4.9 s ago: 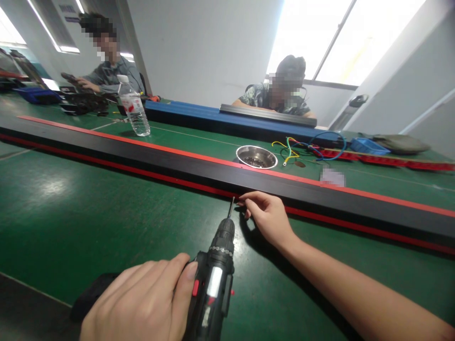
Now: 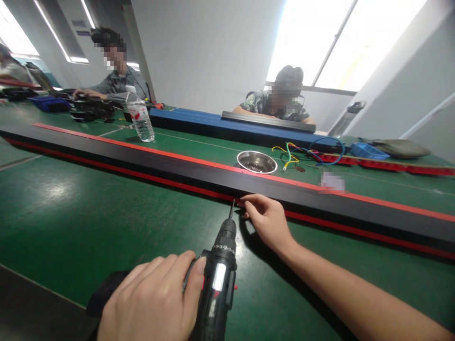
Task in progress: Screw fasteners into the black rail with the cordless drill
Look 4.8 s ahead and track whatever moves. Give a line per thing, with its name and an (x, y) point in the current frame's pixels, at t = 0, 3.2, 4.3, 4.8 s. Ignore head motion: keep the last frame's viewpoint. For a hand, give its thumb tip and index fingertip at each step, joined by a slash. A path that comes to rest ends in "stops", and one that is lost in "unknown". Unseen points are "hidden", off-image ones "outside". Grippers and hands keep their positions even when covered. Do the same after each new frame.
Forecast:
right hand: (245, 203)/(239, 201) (236, 211)/(231, 201) (244, 204)/(239, 200) (242, 206)/(236, 204)

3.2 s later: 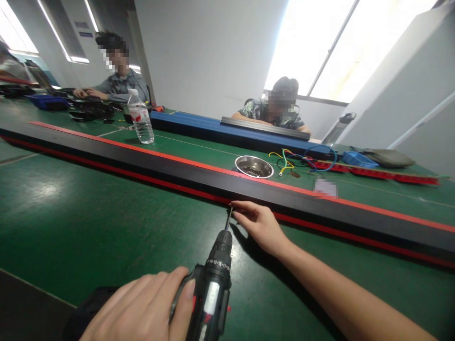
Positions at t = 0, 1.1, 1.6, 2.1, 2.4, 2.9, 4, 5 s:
right hand: (233, 214)/(229, 204) (241, 207)/(236, 203) (239, 209)/(234, 207) (238, 210)/(233, 207) (238, 210)/(233, 207) (238, 210)/(232, 207) (234, 228)/(231, 213) (247, 225)/(242, 216)

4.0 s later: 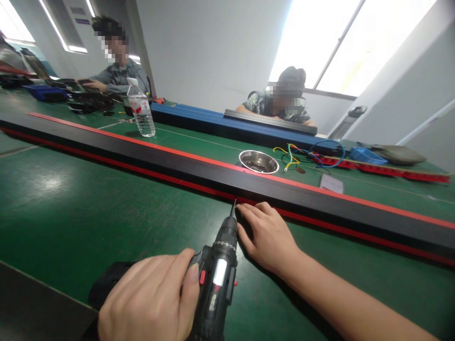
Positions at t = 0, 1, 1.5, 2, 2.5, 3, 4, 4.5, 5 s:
right hand: (238, 224)/(235, 209) (252, 221)/(246, 213) (250, 219)/(247, 209) (249, 219)/(246, 210) (246, 219)/(243, 206) (247, 218)/(245, 210) (248, 214)/(246, 214) (252, 220)/(246, 217) (249, 215)/(245, 216)

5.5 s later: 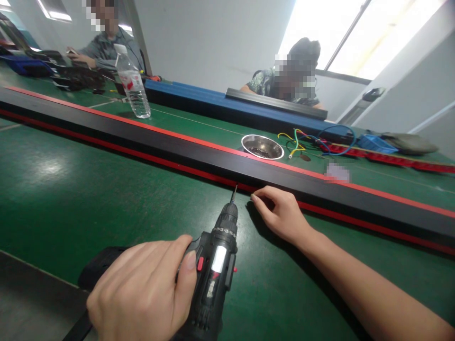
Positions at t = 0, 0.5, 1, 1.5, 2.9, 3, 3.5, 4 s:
black cordless drill: (217, 263) (216, 262) (217, 262) (216, 262) (215, 275) stops
left hand: (188, 256)/(190, 240) (187, 254)/(190, 239) (197, 252)/(191, 252) (196, 255)/(193, 245) (190, 268)/(188, 248) (190, 267)/(188, 248) (190, 269)/(188, 249) (187, 267)/(190, 254)
right hand: (252, 200)/(251, 203) (255, 208)/(250, 206) (257, 209)/(254, 208) (253, 203)/(251, 204) (249, 204)/(248, 205) (251, 203)/(248, 201) (247, 205)/(245, 207) (252, 202)/(246, 206)

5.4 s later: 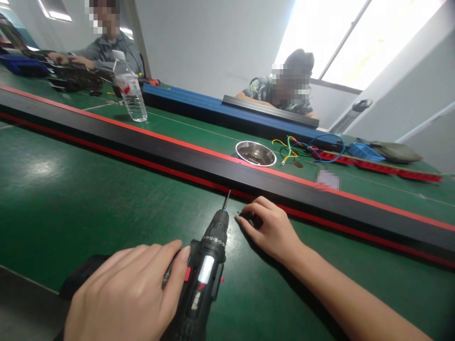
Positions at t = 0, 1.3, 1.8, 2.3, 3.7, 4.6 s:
left hand: (182, 263)/(179, 253) (185, 262)/(181, 254) (181, 265)/(175, 263) (181, 263)/(181, 249) (177, 262)/(182, 246) (173, 266)/(181, 246)
right hand: (242, 219)/(243, 218) (237, 221)/(238, 203) stops

